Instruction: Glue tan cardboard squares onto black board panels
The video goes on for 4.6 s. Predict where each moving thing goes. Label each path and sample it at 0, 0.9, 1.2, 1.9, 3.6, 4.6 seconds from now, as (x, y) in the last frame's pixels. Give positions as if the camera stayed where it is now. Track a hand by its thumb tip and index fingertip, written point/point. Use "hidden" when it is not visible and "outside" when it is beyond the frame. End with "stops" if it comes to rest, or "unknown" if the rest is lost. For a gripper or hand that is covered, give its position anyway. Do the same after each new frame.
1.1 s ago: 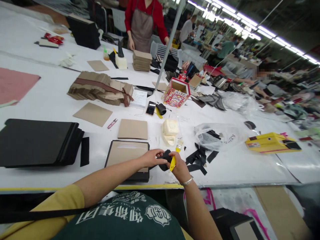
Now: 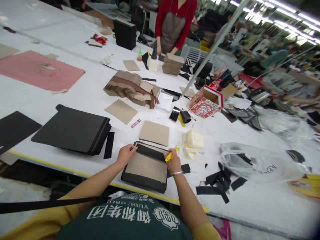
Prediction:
yellow-handled glue brush: (171, 155) (168, 151) (168, 151) (159, 158) (177, 171) (191, 170)
black fabric strip: (150, 153) (152, 149) (152, 149) (154, 149) (157, 155) hidden
black board panel: (70, 129) (70, 129) (70, 129) (70, 129) hidden (149, 167)
left hand: (137, 147)/(135, 152) (138, 146)/(136, 150) (138, 146)/(136, 150) (150, 165)/(154, 153) unknown
right hand: (165, 154)/(168, 152) (164, 151)/(166, 148) (164, 151)/(166, 148) (157, 160)/(155, 156) (171, 168)/(174, 163) (188, 169)/(185, 161)

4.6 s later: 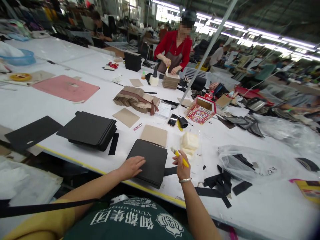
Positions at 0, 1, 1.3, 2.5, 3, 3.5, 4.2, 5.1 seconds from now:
yellow-handled glue brush: (181, 158) (147, 141) (161, 147) (169, 127) (149, 128) (161, 125) (170, 145) (176, 131)
left hand: (140, 170)/(145, 161) (143, 189)/(151, 173) (144, 188)/(152, 173) (160, 142)/(160, 140) unknown
right hand: (177, 155)/(176, 152) (144, 139)/(142, 141) (159, 146)/(158, 147) (167, 126)/(167, 126) (147, 127)/(147, 128) (159, 124)/(159, 126) (167, 144)/(166, 142) (174, 129)/(173, 130)

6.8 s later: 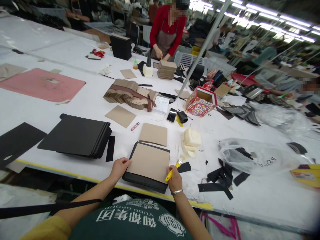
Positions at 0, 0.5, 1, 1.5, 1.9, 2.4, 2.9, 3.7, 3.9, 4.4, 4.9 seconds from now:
yellow-handled glue brush: (173, 172) (172, 169) (172, 169) (172, 168) (170, 167) (172, 167) (161, 158) (149, 146) (164, 151) (178, 153) (174, 153)
left hand: (131, 160)/(130, 164) (130, 160)/(130, 162) (132, 160)/(130, 164) (132, 160)/(130, 164) (131, 160)/(129, 163) (132, 161)/(127, 164) (149, 170)/(152, 157) (148, 173)/(154, 163) stops
right hand: (168, 169)/(168, 169) (168, 166)/(169, 166) (168, 167)/(169, 166) (168, 167)/(169, 166) (167, 166)/(168, 166) (167, 168)/(171, 166) (158, 160)/(157, 156) (146, 145)/(143, 145) (161, 151)/(159, 150) (173, 151)/(170, 152) (171, 152)/(170, 154)

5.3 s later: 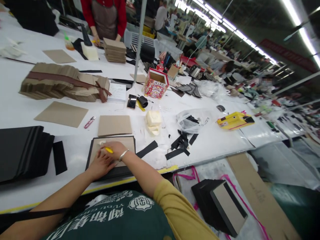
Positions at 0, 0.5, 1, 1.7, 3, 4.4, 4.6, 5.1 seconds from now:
yellow-handled glue brush: (106, 149) (143, 156) (153, 151) (138, 147) (132, 135) (130, 144) (144, 144) (165, 131)
black fabric strip: (147, 149) (147, 149) (148, 149) (115, 147) (110, 138) (113, 139) stops
left hand: (115, 164)/(118, 155) (116, 163)/(119, 153) (117, 160)/(121, 151) (105, 147)/(102, 152) (95, 140)/(94, 145) unknown
right hand: (106, 148)/(103, 146) (142, 158)/(141, 155) (148, 151)/(148, 149) (129, 152)/(134, 146) (128, 137)/(129, 132) (128, 148)/(124, 144) (139, 144)/(139, 139) (165, 128)/(163, 132)

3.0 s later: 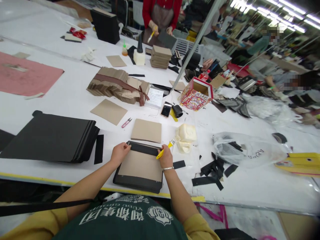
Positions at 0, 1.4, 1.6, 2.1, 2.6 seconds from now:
yellow-handled glue brush: (164, 151) (160, 159) (175, 166) (202, 156) (193, 146)
right hand: (160, 151)/(161, 146) (157, 163)/(154, 157) (170, 164)/(171, 158) (202, 153)/(198, 156) (191, 145)/(193, 147)

